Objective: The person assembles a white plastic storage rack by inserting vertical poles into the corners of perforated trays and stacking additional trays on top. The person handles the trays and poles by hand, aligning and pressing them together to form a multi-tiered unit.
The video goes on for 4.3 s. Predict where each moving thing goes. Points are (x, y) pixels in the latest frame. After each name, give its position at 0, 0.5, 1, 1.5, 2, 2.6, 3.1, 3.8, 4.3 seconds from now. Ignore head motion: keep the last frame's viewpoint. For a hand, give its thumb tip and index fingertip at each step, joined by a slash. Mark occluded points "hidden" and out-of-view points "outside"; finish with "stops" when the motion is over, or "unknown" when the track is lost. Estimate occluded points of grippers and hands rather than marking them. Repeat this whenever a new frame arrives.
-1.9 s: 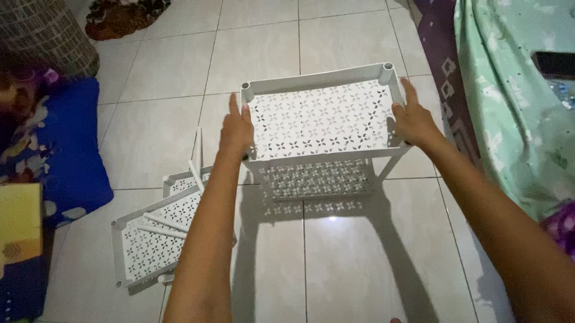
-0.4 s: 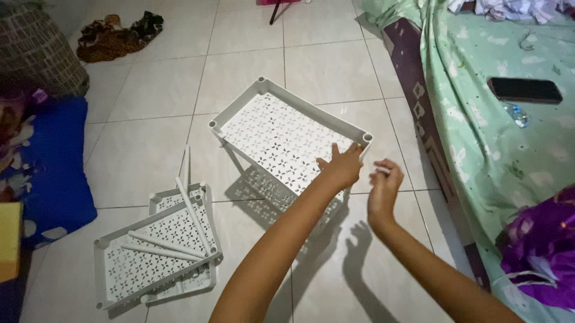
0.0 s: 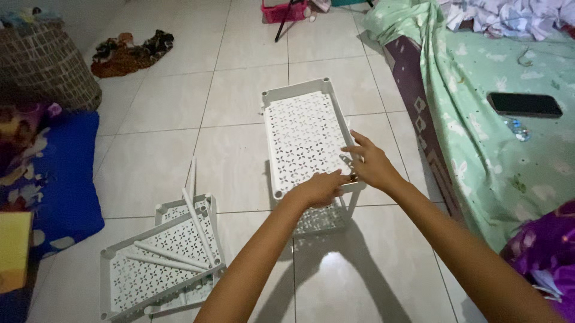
white plastic storage rack: (307, 148) (298, 140) (314, 140) (308, 149) (311, 148) (306, 148) (298, 145) (308, 152) (310, 149)
left hand: (338, 192)/(355, 177) (284, 186)/(301, 176) (279, 173)/(286, 166) (249, 173)/(253, 171) (249, 172)/(253, 171) (231, 105)/(211, 97) (213, 122)/(209, 125) (246, 180)/(244, 174) (246, 183)/(246, 178)
right hand: (355, 162)/(344, 149) (327, 167)/(325, 162) (299, 167)/(300, 158) (371, 164)/(371, 158) (376, 162)/(376, 157) (368, 97)/(379, 76) (348, 120)/(355, 94) (240, 179)/(233, 174) (241, 177)/(238, 174)

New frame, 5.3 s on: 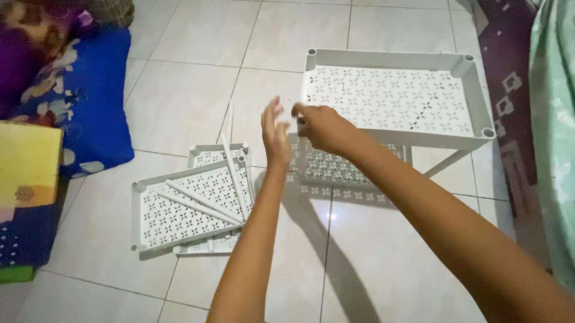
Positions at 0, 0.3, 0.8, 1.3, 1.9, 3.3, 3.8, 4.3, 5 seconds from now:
white plastic storage rack: (386, 112) (383, 109) (385, 103) (372, 108) (371, 104) (377, 110) (370, 112) (377, 100) (379, 98)
left hand: (287, 126)/(280, 101) (302, 86)/(292, 66) (302, 89)/(301, 73) (315, 88)/(297, 67) (320, 88)/(297, 66) (325, 91)/(299, 70) (300, 87)/(287, 85) (284, 55)/(295, 67) (291, 58)/(293, 78)
right hand: (301, 135)/(300, 118) (300, 133)/(305, 118) (302, 129)/(306, 119) (424, 89)/(433, 63) (426, 86)/(460, 57) (488, 39)/(506, 4) (455, 95)/(469, 83) (489, 55)/(475, 69) (496, 62)/(487, 69)

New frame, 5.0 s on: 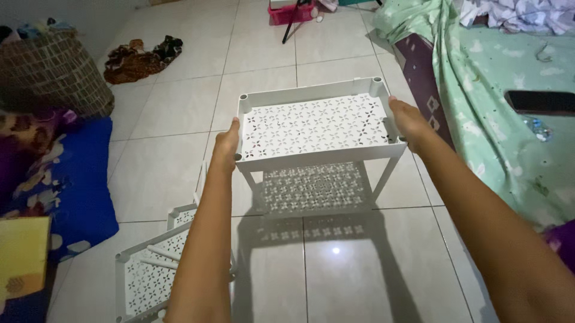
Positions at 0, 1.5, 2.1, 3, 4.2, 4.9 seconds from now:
white plastic storage rack: (316, 139) (318, 159) (313, 159) (310, 161) (303, 165) (303, 160)
left hand: (235, 118)/(242, 133) (270, 143)/(257, 129) (268, 151)/(247, 134) (365, 186)/(387, 178) (361, 169)/(356, 143) (356, 162)/(352, 139)
right hand: (393, 100)/(392, 105) (371, 115)/(383, 90) (378, 137)/(386, 133) (375, 192)/(369, 184) (362, 127)/(374, 104) (367, 121)/(380, 98)

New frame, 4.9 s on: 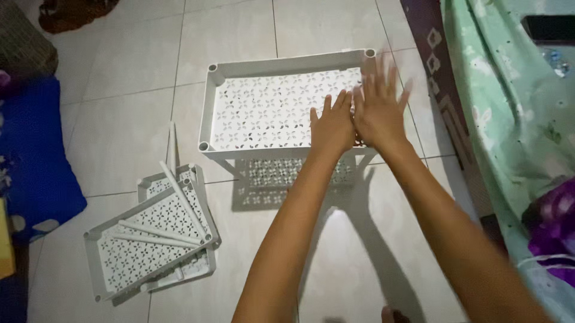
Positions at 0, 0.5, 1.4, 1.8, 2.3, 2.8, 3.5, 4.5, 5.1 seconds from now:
white plastic storage rack: (287, 121) (293, 122) (288, 119) (292, 116) (301, 125) (300, 121) (309, 122) (305, 117) (313, 121)
left hand: (351, 121)/(347, 93) (382, 136)/(379, 117) (378, 149)/(389, 120) (262, 79)/(241, 47) (216, 90)/(206, 77) (209, 93)/(213, 89) (213, 99)/(219, 99) (226, 94)/(205, 77) (234, 102)/(210, 83)
right hand: (365, 69)/(384, 36) (383, 154)/(375, 144) (370, 159)/(367, 156) (367, 72)/(382, 38) (358, 80)/(364, 51) (368, 75)/(369, 60) (368, 77)/(365, 65) (357, 83)/(371, 47) (351, 84)/(366, 50)

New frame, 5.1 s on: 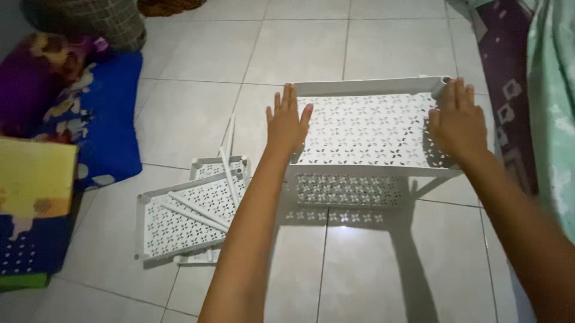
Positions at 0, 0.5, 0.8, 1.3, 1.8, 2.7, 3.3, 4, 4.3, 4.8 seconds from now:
white plastic pole: (229, 178) (229, 178) (229, 178) (229, 178) (227, 170) (192, 143) (345, 75) (400, 127) (436, 89) (544, 63)
white plastic pole: (199, 210) (199, 210) (199, 210) (199, 210) (192, 206) (181, 144) (335, 75) (375, 124) (388, 107) (390, 119)
white plastic pole: (193, 217) (193, 217) (193, 217) (193, 217) (191, 215) (177, 148) (326, 80) (365, 127) (377, 108) (374, 120)
left hand: (310, 107)/(291, 86) (262, 120)/(239, 100) (186, 154)/(158, 138) (155, 214)/(128, 205) (196, 211)/(171, 206) (195, 153)/(191, 150) (341, 79)/(340, 80) (380, 121)/(369, 120) (401, 112)/(387, 85) (543, 103)/(544, 69)
right hand: (432, 110)/(454, 80) (320, 109)/(342, 78) (234, 134)/(249, 95) (204, 188)/(210, 155) (227, 198)/(232, 173) (203, 162)/(202, 148) (347, 97)/(346, 80) (400, 135)/(392, 136) (436, 116)/(426, 115) (521, 105)/(520, 89)

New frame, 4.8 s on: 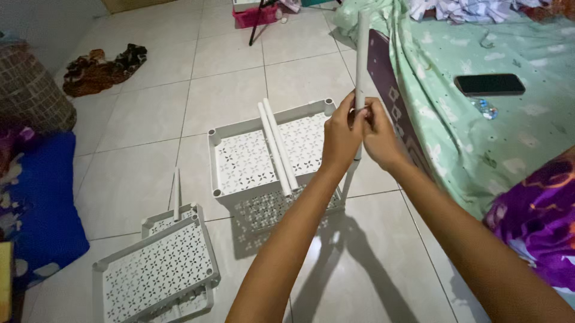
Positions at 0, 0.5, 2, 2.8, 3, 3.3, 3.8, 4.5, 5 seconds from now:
white plastic pole: (360, 85) (365, 91) (374, 104) (373, 99) (373, 101) (375, 98) (375, 109) stops
white plastic pole: (281, 144) (281, 144) (281, 144) (281, 144) (281, 144) (316, 120) (309, 129) (278, 124) (219, 114)
left hand: (365, 110)/(358, 89) (368, 112)/(363, 99) (376, 121)/(369, 122) (375, 119)/(368, 124) (374, 121)/(368, 126) (342, 135)/(341, 129) (321, 139)/(314, 141) (281, 144)/(272, 136) (222, 160)/(216, 149)
right hand: (359, 114)/(355, 104) (363, 124)/(361, 109) (359, 145)/(366, 122) (356, 140)/(361, 126) (359, 140)/(365, 120) (359, 133)/(354, 133) (341, 162)/(344, 157) (280, 162)/(276, 153) (222, 179)/(217, 170)

